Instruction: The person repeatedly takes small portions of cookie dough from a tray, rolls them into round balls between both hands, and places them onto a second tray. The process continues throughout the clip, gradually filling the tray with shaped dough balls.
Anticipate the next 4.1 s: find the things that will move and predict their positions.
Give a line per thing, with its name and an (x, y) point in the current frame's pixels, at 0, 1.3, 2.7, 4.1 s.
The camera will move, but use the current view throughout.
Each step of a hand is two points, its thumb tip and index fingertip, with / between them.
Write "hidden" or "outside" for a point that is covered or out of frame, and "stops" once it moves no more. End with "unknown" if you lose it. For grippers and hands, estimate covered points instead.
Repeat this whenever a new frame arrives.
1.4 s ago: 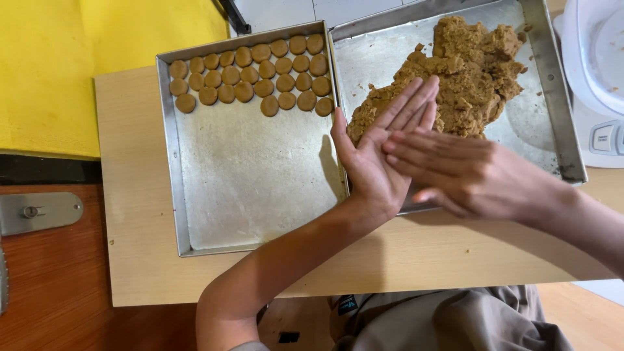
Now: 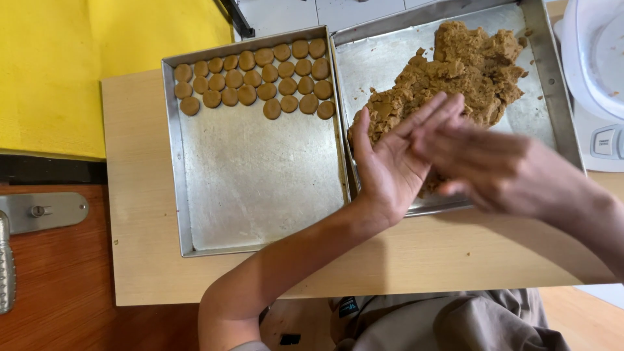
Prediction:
left hand: (363, 109)/(442, 96) (359, 106)/(447, 91) (344, 111)/(414, 87) (352, 112)/(428, 106)
right hand: (439, 196)/(423, 156) (443, 206)/(411, 154) (427, 186)/(405, 127) (419, 221)/(376, 167)

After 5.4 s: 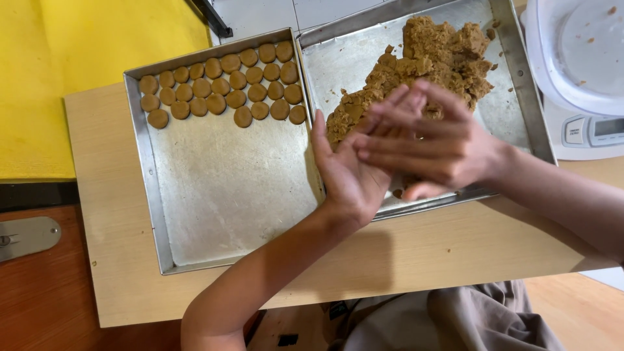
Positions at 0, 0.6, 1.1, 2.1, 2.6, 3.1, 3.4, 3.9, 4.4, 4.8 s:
small round cookie dough disc: hidden hidden (375, 144) (382, 151) (386, 154) (388, 159) (389, 158) (392, 156) (395, 154) (392, 159)
left hand: (316, 110)/(402, 92) (325, 108)/(405, 91) (330, 100)/(407, 87) (328, 100)/(421, 77) (327, 98)/(411, 78) (333, 107)/(419, 85) (336, 104)/(419, 78) (343, 99)/(425, 76) (338, 99)/(393, 74) (329, 101)/(398, 72)
right hand: (403, 207)/(362, 161) (410, 213)/(369, 167) (450, 159)/(431, 78) (381, 212)/(333, 98) (396, 146)/(382, 103) (391, 196)/(370, 101) (368, 206)/(339, 112) (402, 176)/(363, 91) (405, 163)/(393, 143) (401, 167)/(399, 146)

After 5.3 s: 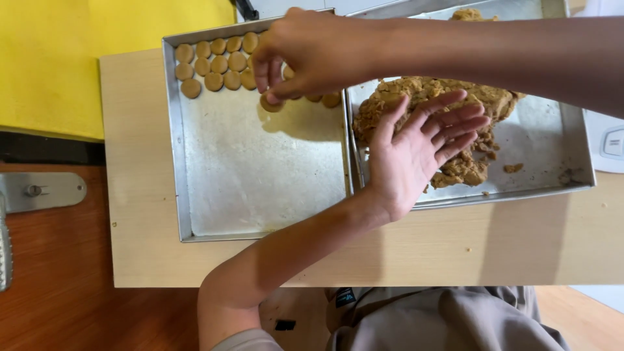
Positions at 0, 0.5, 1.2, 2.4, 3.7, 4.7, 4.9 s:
small round cookie dough disc: (271, 101) (256, 105) (256, 102) (259, 96) stops
left hand: (406, 98)/(467, 97) (411, 103)/(466, 106) (413, 103)/(468, 107) (383, 103)/(444, 109) (386, 102)/(445, 109) (410, 125)/(440, 101) (413, 127)/(442, 101)
right hand: (270, 102)/(269, 99) (256, 94)/(259, 97) (255, 103)/(258, 87) (445, 43)/(414, 34) (456, 50)/(428, 49) (437, 57)/(428, 53) (438, 61)/(424, 44)

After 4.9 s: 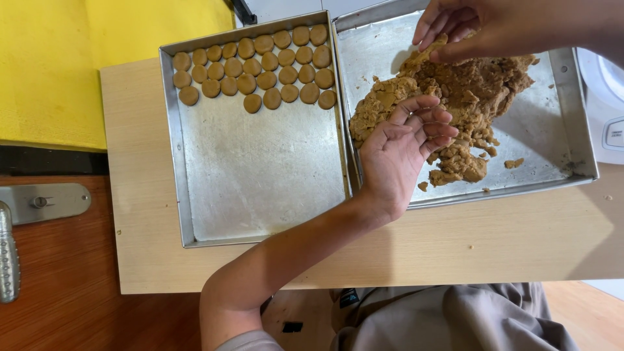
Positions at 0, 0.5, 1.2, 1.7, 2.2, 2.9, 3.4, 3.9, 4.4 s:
left hand: (407, 129)/(435, 102) (408, 129)/(437, 104) (405, 123)/(437, 103) (376, 108)/(417, 104) (368, 110)/(408, 105) (366, 100)/(438, 89) (355, 100)/(425, 86) (363, 99)/(454, 88) (361, 97)/(458, 83)
right hand: (432, 61)/(417, 44) (429, 69)/(412, 67) (427, 78)/(407, 74) (440, 63)/(421, 58) (444, 65)/(431, 62) (423, 156)/(412, 143) (413, 152)/(400, 123) (419, 199)/(401, 133) (437, 235)/(406, 171)

